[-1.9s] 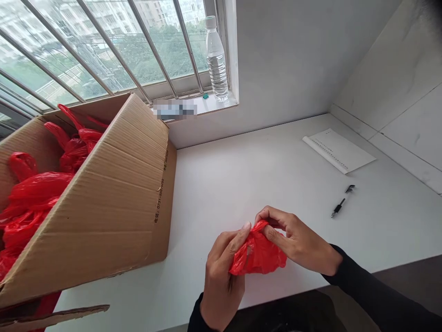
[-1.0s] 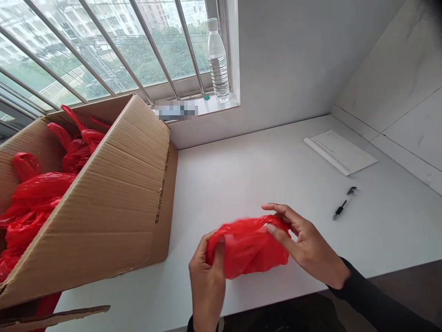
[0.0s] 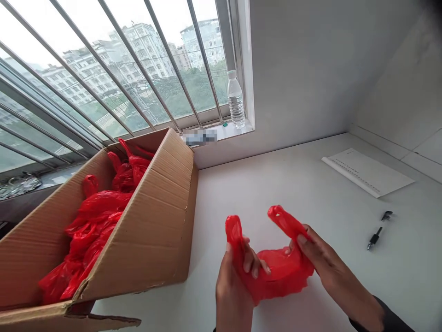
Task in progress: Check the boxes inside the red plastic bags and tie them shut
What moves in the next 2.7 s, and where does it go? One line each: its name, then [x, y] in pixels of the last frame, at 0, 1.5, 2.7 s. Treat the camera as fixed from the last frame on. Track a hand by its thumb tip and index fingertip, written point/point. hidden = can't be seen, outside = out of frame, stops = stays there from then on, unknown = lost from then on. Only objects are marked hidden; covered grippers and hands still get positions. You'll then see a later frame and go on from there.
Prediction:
red plastic bag: [276, 272] [281, 276] [286, 277]
left hand: [229, 243]/[250, 243] [271, 261]/[279, 249] [274, 289]/[270, 260]
right hand: [298, 233]/[290, 247] [281, 247]/[265, 242] [301, 254]/[290, 247]

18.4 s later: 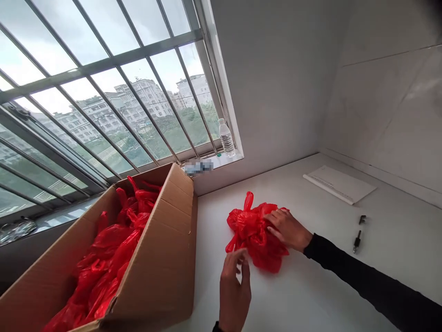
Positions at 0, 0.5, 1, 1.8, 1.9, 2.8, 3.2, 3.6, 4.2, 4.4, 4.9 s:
bunch of tied red plastic bags: [256, 232] [256, 232] [259, 207] [265, 205] stops
red plastic bag: hidden [288, 210] [280, 224] [266, 251] [266, 252] [261, 259] [262, 258] stops
left hand: [244, 259]/[248, 252] [246, 231]/[243, 217] [265, 226]/[261, 207] [261, 253]/[263, 246] [265, 252]/[266, 249] [265, 269]/[264, 251] [259, 262]/[261, 253] [258, 256]/[264, 252] [261, 256]/[265, 252] [259, 255]/[262, 253] [256, 257]/[257, 254]
right hand: [270, 226]/[264, 222] [293, 198]/[293, 202] [290, 212]/[291, 218] [276, 245]/[274, 248] [277, 245]/[272, 245] [273, 254]/[271, 251] [281, 240]/[281, 241] [274, 242]/[279, 257] [275, 261]/[275, 264] [278, 257]/[279, 263] [275, 253]/[285, 264]

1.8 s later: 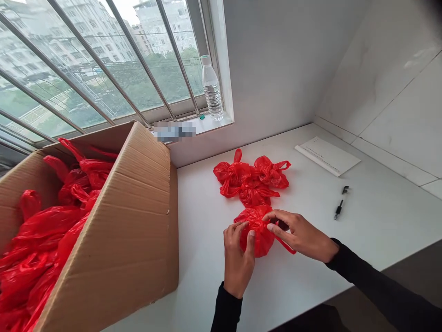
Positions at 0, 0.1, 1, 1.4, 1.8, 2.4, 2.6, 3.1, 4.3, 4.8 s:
red plastic bag: [256, 230] [256, 231] [251, 239] [253, 239] [256, 236] [256, 236] [255, 237] [255, 236] [253, 238] [259, 240]
left hand: [250, 232]/[252, 224] [254, 231]/[256, 227] [255, 248]/[253, 230] [248, 242]/[250, 232] [248, 236]/[254, 231] [251, 236]/[255, 231] [249, 236]/[252, 232] [245, 238]/[246, 233] [241, 229]/[246, 234] [261, 244]/[247, 220]
right hand: [268, 224]/[264, 226] [269, 224]/[262, 222] [266, 234]/[262, 230] [277, 222]/[277, 221] [269, 222]/[271, 236] [265, 239]/[265, 241] [268, 235]/[269, 240] [266, 232]/[275, 241] [273, 234]/[266, 241] [264, 228]/[266, 232]

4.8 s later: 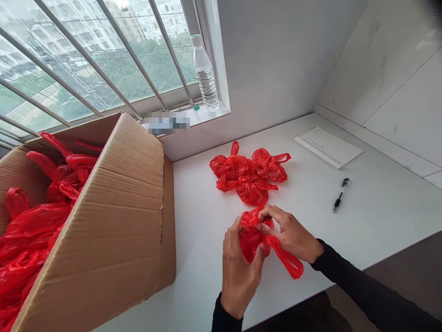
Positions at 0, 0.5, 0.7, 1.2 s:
left hand: [257, 240]/[242, 216] [237, 236]/[241, 231] [224, 236]/[227, 233] [236, 238]/[238, 233]
right hand: [259, 224]/[262, 228] [266, 227]/[261, 219] [268, 221]/[265, 221] [271, 220]/[270, 221]

